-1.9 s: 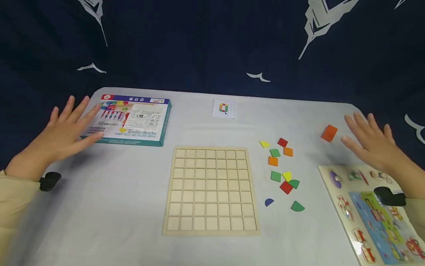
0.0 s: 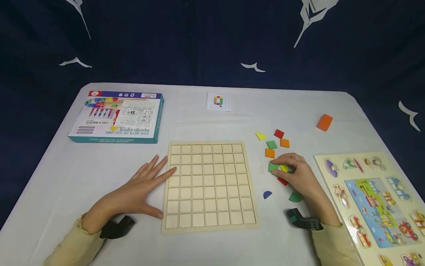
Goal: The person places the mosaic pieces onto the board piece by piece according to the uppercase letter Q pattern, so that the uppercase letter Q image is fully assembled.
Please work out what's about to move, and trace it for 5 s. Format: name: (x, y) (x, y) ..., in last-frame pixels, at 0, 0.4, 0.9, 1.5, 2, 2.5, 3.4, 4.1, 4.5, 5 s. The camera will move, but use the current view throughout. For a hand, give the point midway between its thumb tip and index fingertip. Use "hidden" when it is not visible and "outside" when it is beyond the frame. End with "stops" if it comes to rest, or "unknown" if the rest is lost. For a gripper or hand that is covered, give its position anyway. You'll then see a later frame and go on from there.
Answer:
green square tile: (273, 168) (274, 166) (271, 156) (228, 160) (222, 167) stops
right hand: (277, 168) (277, 167) (277, 152) (235, 157) (228, 164) (228, 163) (284, 140) (277, 144) (278, 144) (283, 133)

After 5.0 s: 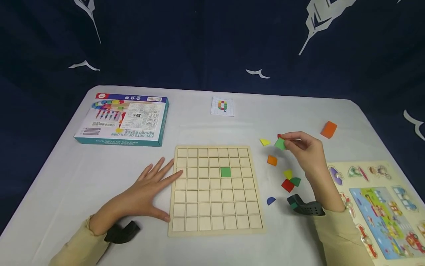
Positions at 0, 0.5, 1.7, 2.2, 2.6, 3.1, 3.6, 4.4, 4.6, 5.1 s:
green square tile: (280, 144) (234, 171) (226, 183) stops
green quarter-circle tile: (296, 181) (296, 181) (296, 181) (296, 181) (295, 181) (296, 180) (293, 175) (234, 184) (233, 185) (234, 191)
right hand: (287, 139) (242, 167) (240, 175) (297, 158) (300, 175) (300, 181) (300, 174) (240, 185) (239, 186) (239, 191)

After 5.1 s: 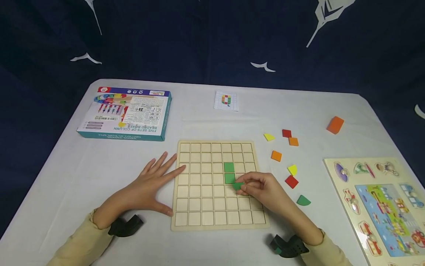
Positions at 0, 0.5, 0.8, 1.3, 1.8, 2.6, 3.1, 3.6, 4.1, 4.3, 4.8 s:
green quarter-circle tile: (237, 186) (234, 190) (232, 191) stops
green quarter-circle tile: (303, 201) (303, 201) (303, 201) (303, 201) (303, 201) (303, 201) (304, 200) (302, 198) (283, 162) (261, 155) (216, 168)
right hand: (243, 186) (239, 190) (236, 191) (235, 191) (252, 184) (310, 193) (305, 200) (307, 198) (286, 162) (266, 153) (223, 164)

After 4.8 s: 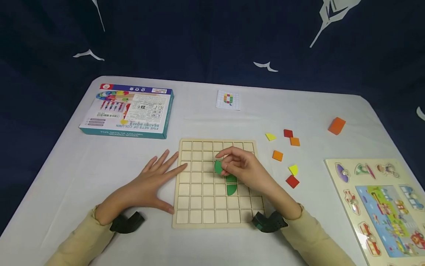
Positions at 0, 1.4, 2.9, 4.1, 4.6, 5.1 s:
green quarter-circle tile: (218, 167) (209, 189) stops
orange square tile: (278, 155) (278, 155) (277, 156) (268, 141) (221, 178) (212, 177)
right hand: (224, 162) (213, 186) (283, 152) (276, 138) (227, 172) (217, 174)

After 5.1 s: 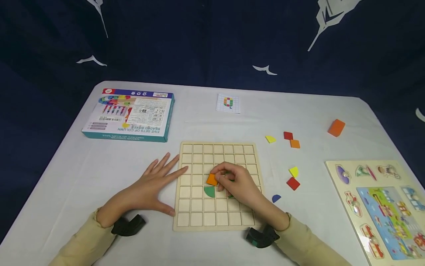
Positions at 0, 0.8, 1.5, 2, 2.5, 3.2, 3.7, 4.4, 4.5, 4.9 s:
orange square tile: (295, 143) (295, 143) (295, 143) (295, 143) (295, 143) (299, 140) (264, 126) (209, 163) (209, 163) (209, 167)
right hand: (217, 176) (215, 177) (218, 173) (291, 126) (301, 143) (305, 137) (272, 126) (217, 160) (217, 161) (217, 164)

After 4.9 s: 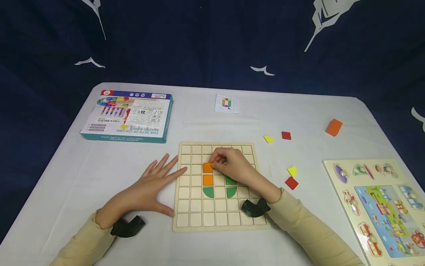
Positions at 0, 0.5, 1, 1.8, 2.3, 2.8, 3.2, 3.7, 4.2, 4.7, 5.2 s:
yellow trapezoid tile: (269, 139) (269, 139) (269, 139) (268, 139) (268, 138) (254, 133) (212, 150) (208, 157) stops
right hand: (215, 165) (215, 165) (219, 160) (275, 135) (272, 138) (259, 131) (220, 146) (214, 153) (214, 158) (251, 131) (289, 131)

